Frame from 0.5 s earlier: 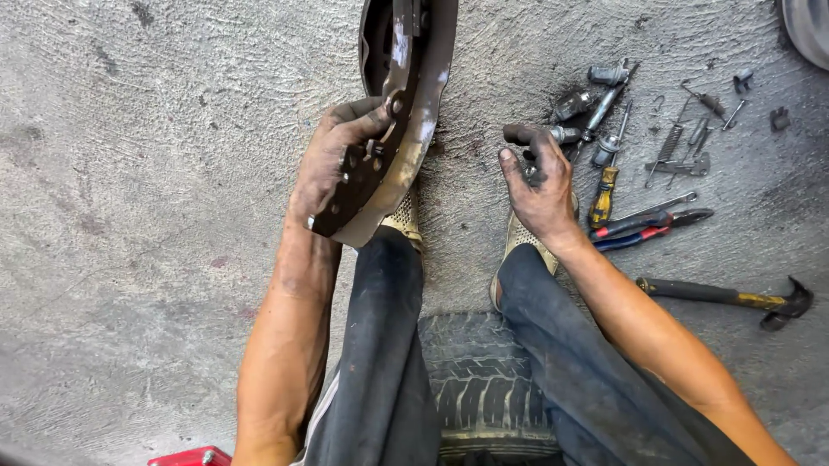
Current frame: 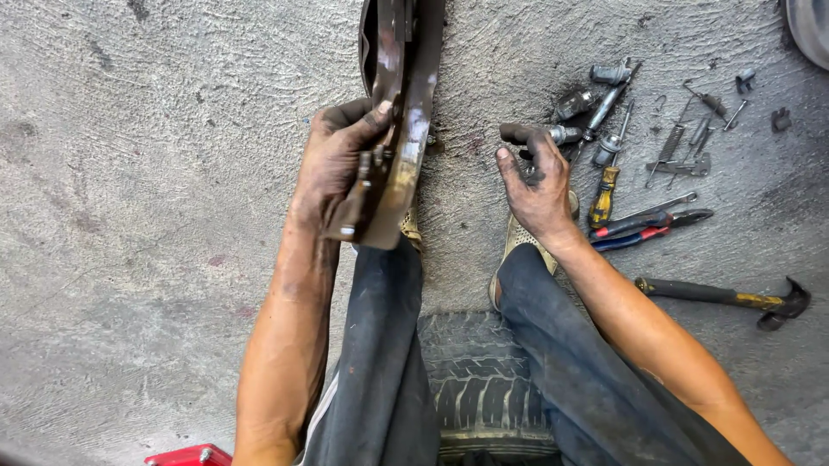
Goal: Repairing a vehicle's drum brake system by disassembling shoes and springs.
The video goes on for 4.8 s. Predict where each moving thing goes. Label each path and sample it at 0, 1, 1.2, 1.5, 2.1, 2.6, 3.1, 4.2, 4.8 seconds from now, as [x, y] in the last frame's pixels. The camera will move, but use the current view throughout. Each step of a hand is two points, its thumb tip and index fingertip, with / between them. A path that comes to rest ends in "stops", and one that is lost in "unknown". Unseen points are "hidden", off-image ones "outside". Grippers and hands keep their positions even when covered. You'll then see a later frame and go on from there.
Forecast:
rusty curved brake backing plate: [398, 110] [389, 87] [395, 86] [397, 85] [395, 86] [396, 87] [396, 76] [398, 60] [400, 53]
left hand: [389, 102]/[388, 106] [346, 74]/[335, 64] [358, 69]/[349, 62] [362, 73]/[355, 68] [358, 74]/[360, 66] [377, 87]/[359, 64] [409, 105]/[384, 79] [417, 103]/[393, 77] [404, 88]/[382, 58]
right hand: [500, 149]/[507, 135] [500, 154]/[500, 142] [500, 156]/[500, 144] [500, 157]/[498, 145] [496, 158]/[495, 148] [492, 161]/[492, 149] [486, 170]/[489, 157] [575, 162]/[578, 167] [627, 160]/[631, 163]

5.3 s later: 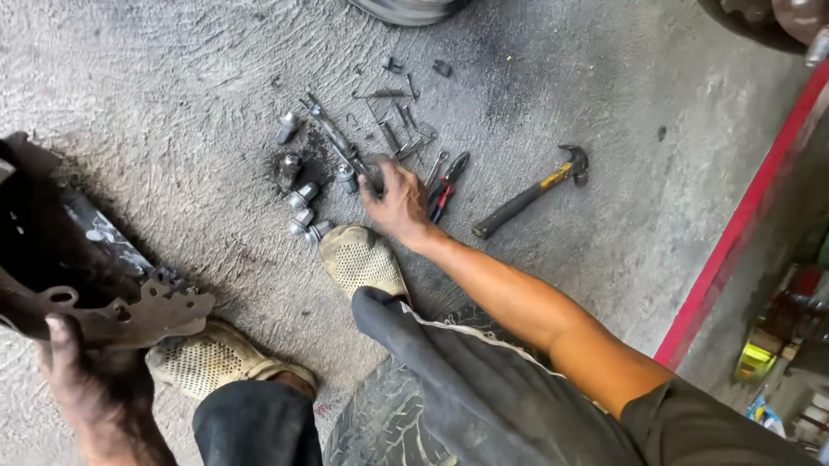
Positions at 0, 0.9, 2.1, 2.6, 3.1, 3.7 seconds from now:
rusty curved brake backing plate: [80, 259] [66, 225] [66, 225] [66, 225] [66, 225] hidden
left hand: [57, 325]/[67, 293] [6, 310]/[29, 286] outside unknown

